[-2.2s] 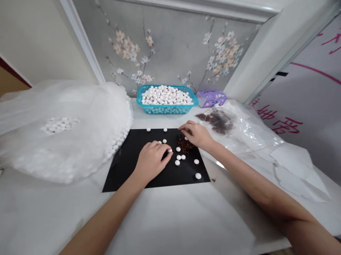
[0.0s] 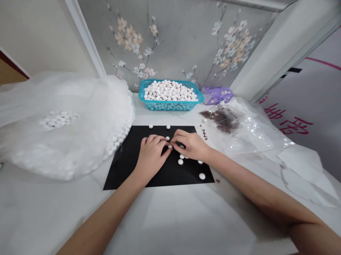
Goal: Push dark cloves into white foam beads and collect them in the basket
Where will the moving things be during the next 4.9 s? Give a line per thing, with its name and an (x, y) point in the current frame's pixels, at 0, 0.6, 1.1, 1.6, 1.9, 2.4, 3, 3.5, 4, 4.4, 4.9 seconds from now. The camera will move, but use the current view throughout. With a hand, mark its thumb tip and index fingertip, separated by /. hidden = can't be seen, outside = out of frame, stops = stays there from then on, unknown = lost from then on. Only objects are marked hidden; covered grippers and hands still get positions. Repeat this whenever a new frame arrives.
white foam bead: (170, 147) (170, 146) (170, 147) (169, 146) (162, 144) hidden hidden hidden hidden hidden hidden
dark clove: hidden hidden hidden hidden hidden hidden (182, 136) (171, 142) stops
right hand: (174, 144)/(173, 146) (175, 146)/(175, 150) (180, 150)/(173, 151) (182, 142)/(174, 144) (178, 144)/(173, 142) (173, 147)/(172, 145) (184, 135)/(183, 137) (173, 142)/(172, 142) (173, 143)/(172, 145) (175, 146)/(173, 148) (180, 148)/(173, 149)

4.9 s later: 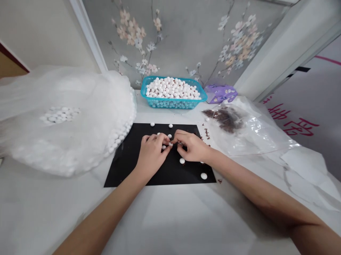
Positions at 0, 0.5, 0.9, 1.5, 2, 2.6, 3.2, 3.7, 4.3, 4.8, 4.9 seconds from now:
white foam bead: (171, 125) (171, 125) (171, 125) (172, 124) (174, 141) (175, 142) (172, 146) stops
dark clove: hidden hidden hidden hidden hidden hidden (187, 148) (185, 151) (174, 145) stops
right hand: (182, 147)/(175, 147) (182, 148)/(174, 148) (181, 136)/(174, 135) (172, 125)/(171, 123) (176, 143)/(180, 139) (194, 151)/(190, 152) (194, 147)/(192, 153) (191, 151)/(187, 154) (177, 145)/(175, 146) stops

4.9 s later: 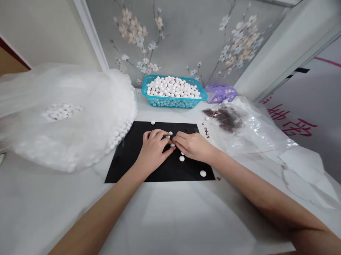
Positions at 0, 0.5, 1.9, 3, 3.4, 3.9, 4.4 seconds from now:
white foam bead: (153, 123) (153, 123) (153, 123) (175, 141) (175, 141) (178, 155) (176, 153)
left hand: (173, 146)/(171, 146) (174, 146)/(170, 147) (172, 146)/(170, 146) (173, 143)/(172, 138) (174, 143)/(174, 142) (177, 157)/(177, 155) (176, 154)/(175, 152)
right hand: (177, 143)/(175, 143) (178, 145)/(175, 147) (173, 130)/(168, 133) (174, 140)/(176, 144) (181, 142)/(182, 142) (195, 146)/(194, 147) (193, 147)/(191, 150)

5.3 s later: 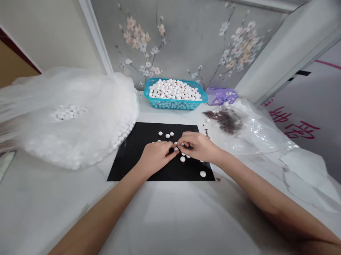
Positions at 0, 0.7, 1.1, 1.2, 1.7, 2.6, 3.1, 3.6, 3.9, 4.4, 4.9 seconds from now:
white foam bead: (176, 149) (176, 150) (176, 150) (176, 150) (175, 150) (169, 153) (169, 153) hidden hidden hidden hidden
white foam bead: (203, 174) (203, 174) (203, 174) (203, 174) (203, 174) (201, 168) (182, 158) hidden hidden hidden hidden
white foam bead: (183, 159) (183, 159) (183, 159) (183, 159) (183, 159) (183, 159) (177, 152) hidden hidden hidden hidden
white foam bead: hidden hidden hidden hidden hidden hidden hidden hidden hidden (209, 120) (186, 151)
left hand: (177, 151)/(171, 153) (178, 151)/(172, 152) (178, 151)/(172, 153) (178, 151)/(172, 153) (176, 151)/(174, 150) (160, 130)/(163, 130) (148, 124)/(159, 128) (147, 125)/(156, 128) (147, 124)/(156, 127) (165, 136)/(166, 135) (185, 157)/(190, 151)
right hand: (182, 147)/(180, 150) (185, 152)/(181, 155) (185, 154)/(180, 157) (185, 154)/(180, 157) (194, 157)/(183, 149) (187, 174)/(191, 135) (168, 164)/(170, 129) (155, 154)/(154, 128) (191, 117)/(187, 113) (206, 121)/(203, 118) (186, 153)/(191, 154)

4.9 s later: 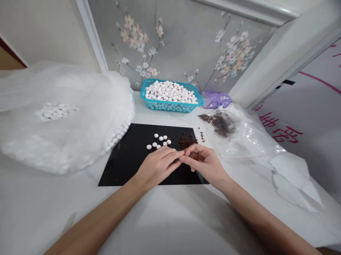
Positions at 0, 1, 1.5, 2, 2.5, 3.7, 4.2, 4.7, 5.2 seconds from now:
handful of white foam beads: (160, 142) (160, 142) (160, 142) (160, 142) (160, 142) (165, 148) (168, 147) (168, 147) (166, 149)
left hand: (181, 160)/(186, 155) (182, 156)/(180, 153) (182, 155)/(181, 154) (182, 154)/(181, 155) (183, 158)/(180, 157) (173, 158)/(168, 133) (176, 148)/(169, 136) (180, 154)/(174, 145) (173, 151)/(169, 145)
right hand: (183, 157)/(187, 157) (194, 154)/(190, 154) (189, 158)/(188, 153) (186, 158)/(185, 153) (186, 161)/(185, 157) (198, 160)/(197, 166) stops

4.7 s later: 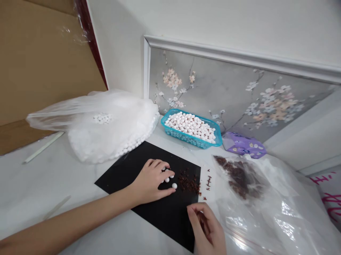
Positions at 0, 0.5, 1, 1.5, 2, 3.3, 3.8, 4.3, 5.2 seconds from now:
handful of white foam beads: (166, 176) (164, 176) (165, 173) (165, 166) (163, 158) (183, 107) hidden hidden hidden
left hand: (174, 189)/(173, 176) (170, 182)/(169, 174) (171, 181)/(171, 172) (173, 172)/(175, 164) (171, 162)/(172, 156) (191, 112)/(186, 114) (202, 109)/(200, 107) (192, 124)/(188, 124) (171, 184)/(170, 170)

